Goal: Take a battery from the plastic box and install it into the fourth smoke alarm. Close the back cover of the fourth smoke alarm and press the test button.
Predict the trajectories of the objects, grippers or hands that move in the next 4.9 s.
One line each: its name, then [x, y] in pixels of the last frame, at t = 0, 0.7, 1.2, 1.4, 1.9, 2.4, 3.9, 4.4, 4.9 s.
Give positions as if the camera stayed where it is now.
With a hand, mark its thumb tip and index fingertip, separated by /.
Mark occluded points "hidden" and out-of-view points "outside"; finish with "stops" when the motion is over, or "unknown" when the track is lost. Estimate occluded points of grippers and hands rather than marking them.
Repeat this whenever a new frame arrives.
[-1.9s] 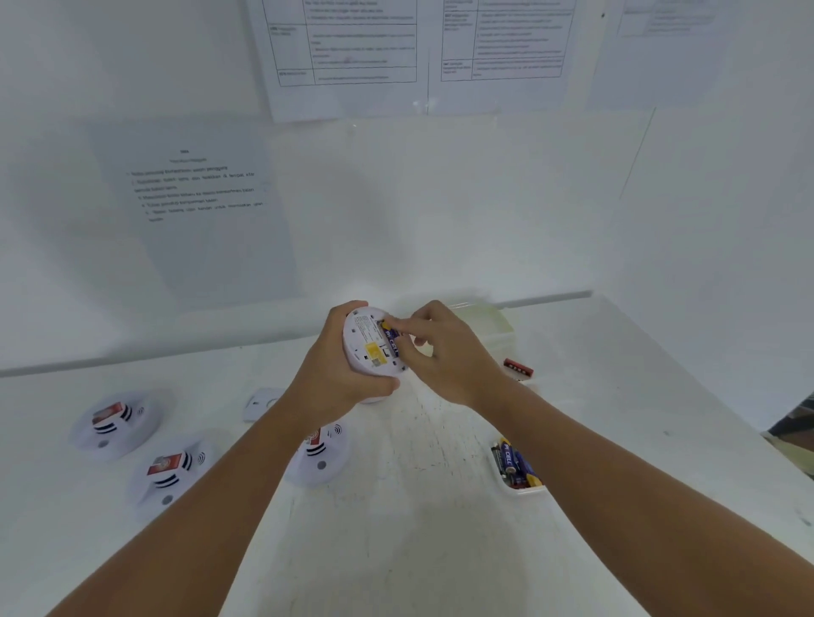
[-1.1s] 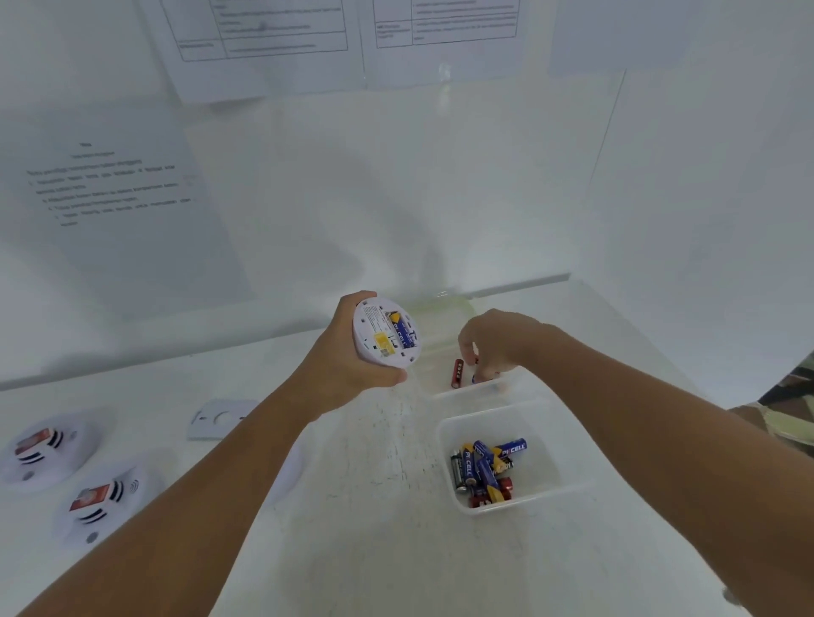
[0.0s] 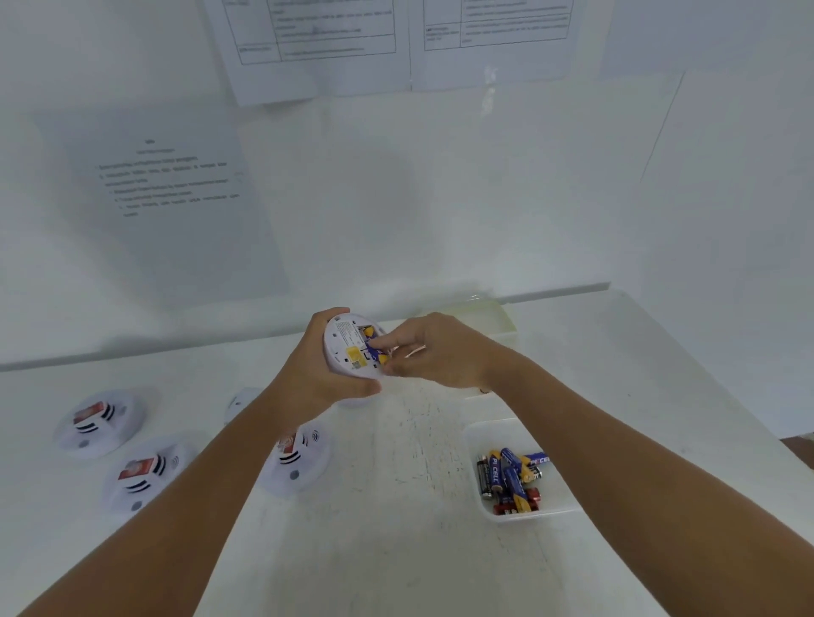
white round smoke alarm: [355, 346] [257, 393] [130, 399] [114, 409] [125, 406] [163, 400] [160, 403] [226, 387] [199, 366]
white plastic back cover: [242, 405] [242, 405] [242, 405] [236, 407] [219, 367] [162, 399] [159, 402] hidden hidden
blue and yellow battery: [373, 336] [280, 384] [156, 387] [142, 397] [150, 395] hidden hidden hidden hidden
blue and yellow battery: [375, 350] [272, 392] [146, 394] [129, 403] [141, 401] hidden hidden hidden hidden
left hand: [378, 393]/[355, 317] [267, 454]/[264, 355] [158, 454]/[128, 363] [141, 464]/[113, 374] [150, 458]/[127, 371] [177, 455]/[170, 363] [190, 458]/[159, 346] [188, 397]/[178, 353] [173, 373]/[169, 328]
right hand: [385, 367]/[371, 345] [278, 421]/[295, 333] [200, 373]/[225, 350] [228, 425]/[253, 397] [213, 396]/[214, 346] [170, 425]/[140, 375] [162, 414]/[156, 358] [245, 361]/[230, 340] [203, 394]/[219, 323]

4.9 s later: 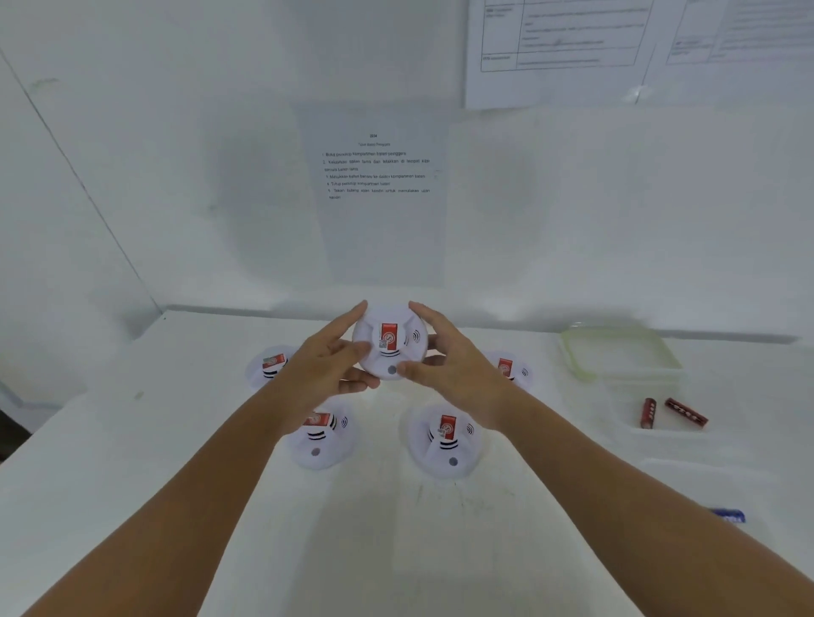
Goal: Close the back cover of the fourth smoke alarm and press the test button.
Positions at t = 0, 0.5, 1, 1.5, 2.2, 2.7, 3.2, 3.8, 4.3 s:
white round smoke alarm: [389, 341] [385, 354] stops
left hand: [370, 343]/[366, 302] [373, 357]/[377, 323] [371, 361]/[376, 328] stops
right hand: [394, 367]/[409, 305] [388, 384]/[400, 327] [390, 386]/[398, 331] [390, 386]/[397, 332] [402, 387]/[400, 333] stops

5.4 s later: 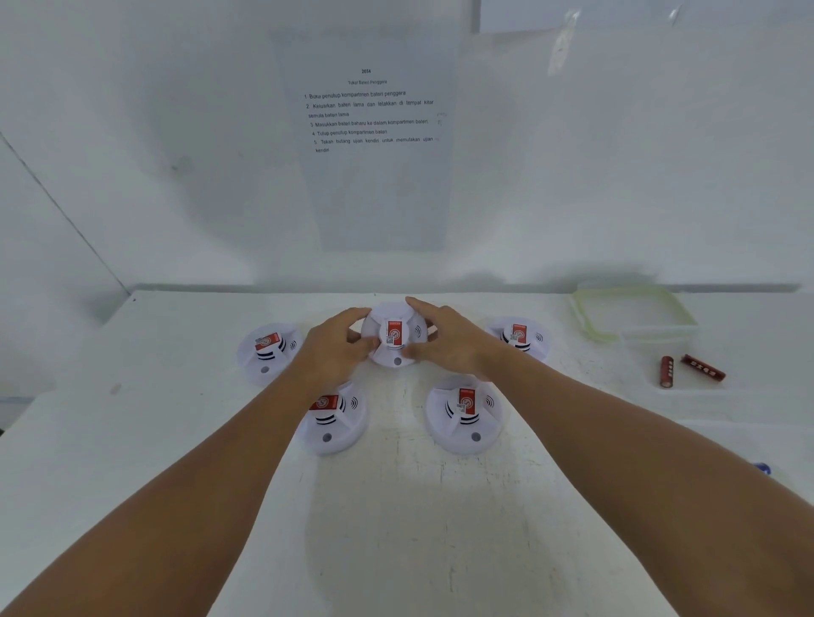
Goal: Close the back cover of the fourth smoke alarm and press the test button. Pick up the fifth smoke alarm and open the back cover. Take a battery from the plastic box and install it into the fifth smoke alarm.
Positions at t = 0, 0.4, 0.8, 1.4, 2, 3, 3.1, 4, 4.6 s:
white round smoke alarm: [394, 333] [393, 351] [396, 353] stops
white round smoke alarm: [518, 341] [518, 341] [518, 341] [531, 344] [499, 306] [448, 309] [448, 312] [476, 320] [624, 363]
white plastic back cover: hidden hidden hidden hidden [502, 305] [515, 333] [516, 357] [514, 372] hidden
red battery: hidden hidden hidden hidden hidden [465, 311] [467, 312] [498, 317] [656, 348]
red battery: hidden hidden hidden hidden hidden [453, 311] [453, 313] [484, 322] [614, 359]
left hand: [376, 337]/[373, 310] [378, 347]/[369, 334] [461, 351]/[446, 298] [524, 373]/[531, 310] [516, 361]/[496, 275] [454, 358]/[446, 273] [456, 360]/[446, 274] [490, 371]/[471, 278] [640, 418]/[610, 322]
right hand: [400, 352]/[407, 301] [398, 358]/[415, 352] [511, 285]/[509, 293] [579, 289]/[556, 312] [499, 315]/[496, 281] [515, 361]/[524, 320] [514, 371]/[523, 335] [497, 321]/[502, 303] [656, 354]/[659, 339]

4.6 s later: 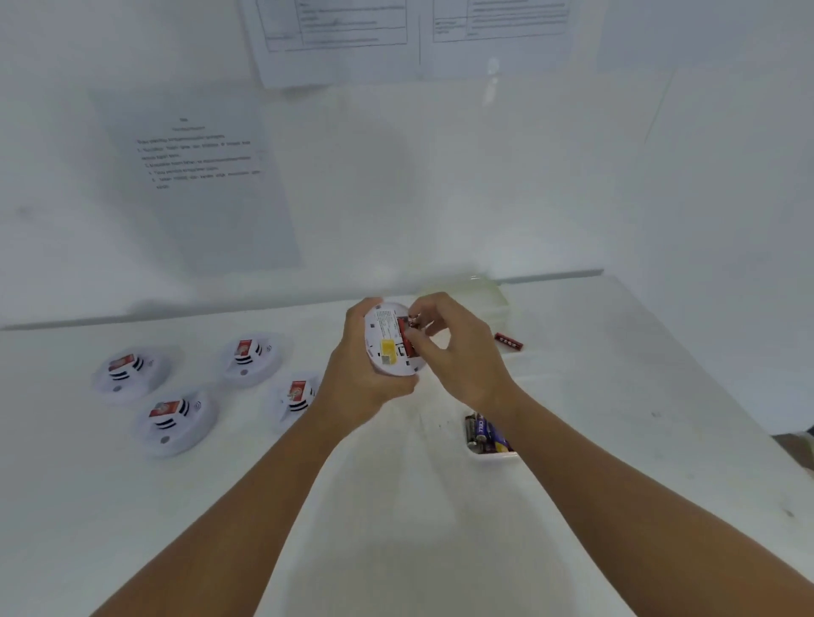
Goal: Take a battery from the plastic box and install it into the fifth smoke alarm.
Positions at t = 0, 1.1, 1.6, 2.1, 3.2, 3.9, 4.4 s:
white round smoke alarm: [396, 338] [385, 358] [375, 356] [398, 346] [406, 301] [386, 316] [367, 308]
red battery: [406, 338] [399, 357] [392, 356] [444, 347] [490, 431] stops
red battery: hidden hidden hidden hidden [475, 353] [411, 305] [385, 305]
left hand: [417, 382]/[387, 307] [402, 403]/[386, 321] [384, 407]/[380, 324] [418, 390]/[395, 307] [423, 342]/[397, 267] [403, 357]/[381, 283] [390, 350]/[363, 275]
right hand: [413, 328]/[415, 316] [402, 370]/[393, 346] [395, 377]/[387, 350] [439, 364]/[440, 344] [477, 351]/[492, 343] [417, 300]/[422, 297] [380, 297]/[379, 291]

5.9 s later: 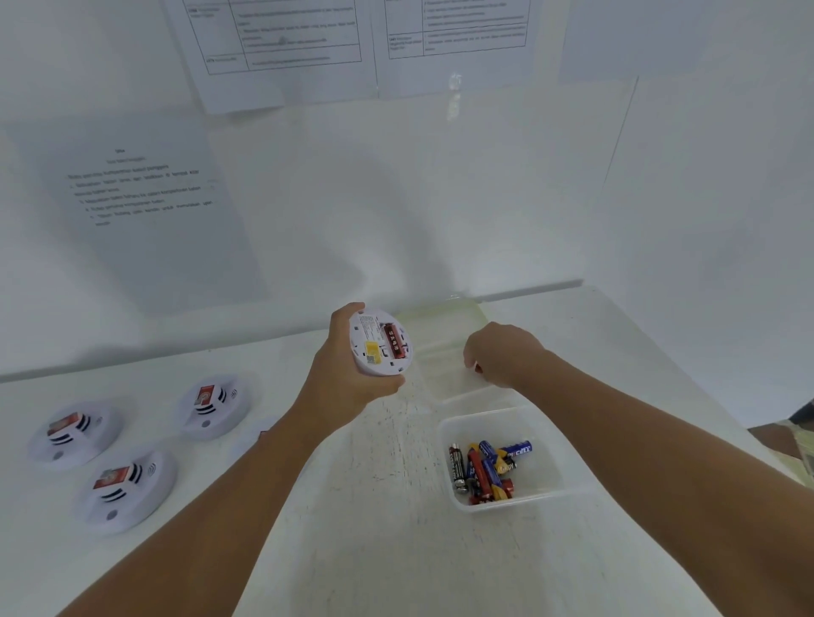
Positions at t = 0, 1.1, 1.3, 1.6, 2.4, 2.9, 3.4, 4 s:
white round smoke alarm: [380, 342] [296, 362] [283, 371] [268, 371] [247, 385] [247, 384] [248, 381] [239, 391]
white plastic back cover: [331, 409] [331, 409] [331, 409] [331, 409] [329, 393] [314, 365] [341, 417] [332, 415]
red battery: [396, 341] [314, 350] [302, 362] [288, 365] [267, 380] [267, 382] [268, 379] [260, 389]
red battery: [478, 369] [302, 373] [279, 376] [261, 378] [241, 387] [241, 387] [243, 384] [232, 397]
left hand: [401, 382]/[369, 308] [323, 402]/[284, 327] [308, 417]/[273, 332] [290, 420]/[259, 332] [272, 429]/[233, 348] [271, 428]/[238, 347] [272, 423]/[239, 348] [265, 435]/[230, 355]
right hand: [498, 361]/[479, 363] [321, 387]/[314, 365] [300, 385]/[297, 347] [283, 389]/[292, 313] [320, 404]/[339, 374] [308, 375]/[308, 348] [331, 396]/[342, 379] [324, 439]/[353, 398]

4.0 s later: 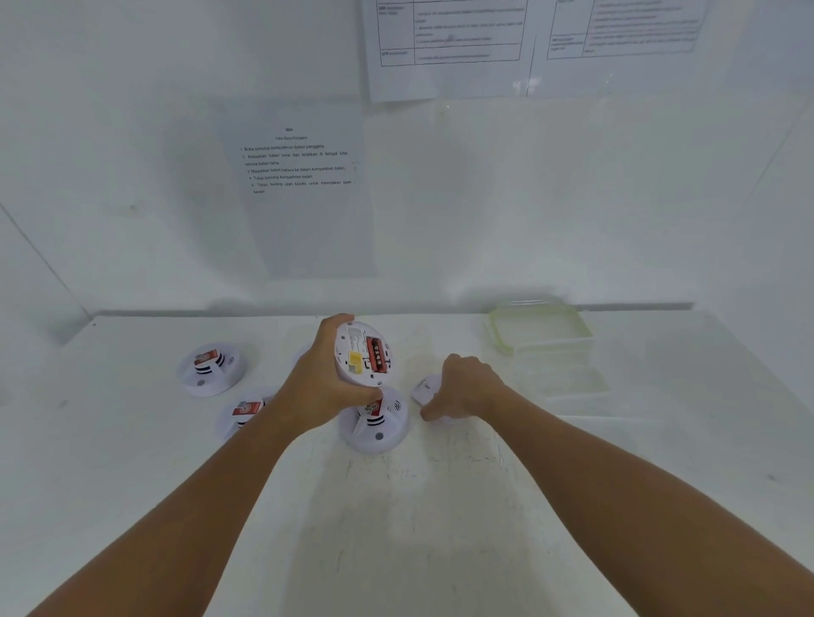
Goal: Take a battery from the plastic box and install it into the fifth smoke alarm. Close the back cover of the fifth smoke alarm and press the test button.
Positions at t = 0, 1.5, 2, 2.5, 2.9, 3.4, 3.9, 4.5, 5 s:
white round smoke alarm: [362, 354] [367, 362] [367, 359] [369, 358] [366, 339] [401, 340] [407, 327] [417, 343] [421, 351]
white plastic back cover: [430, 393] [372, 361] [372, 358] [374, 357] [371, 337] hidden hidden hidden hidden
left hand: [380, 397]/[358, 320] [382, 413]/[371, 331] [379, 409]/[375, 324] [377, 403]/[375, 324] [392, 388]/[357, 288] [404, 378]/[379, 290] [383, 325]/[392, 311] [396, 343]/[398, 309] [407, 359]/[407, 316]
right hand: [424, 413]/[452, 380] [370, 381]/[362, 335] [366, 382]/[361, 328] [365, 387]/[364, 328] [371, 340]/[377, 295] [406, 337]/[416, 297] [419, 334]/[421, 300] [421, 362]/[429, 313] [427, 370]/[435, 321]

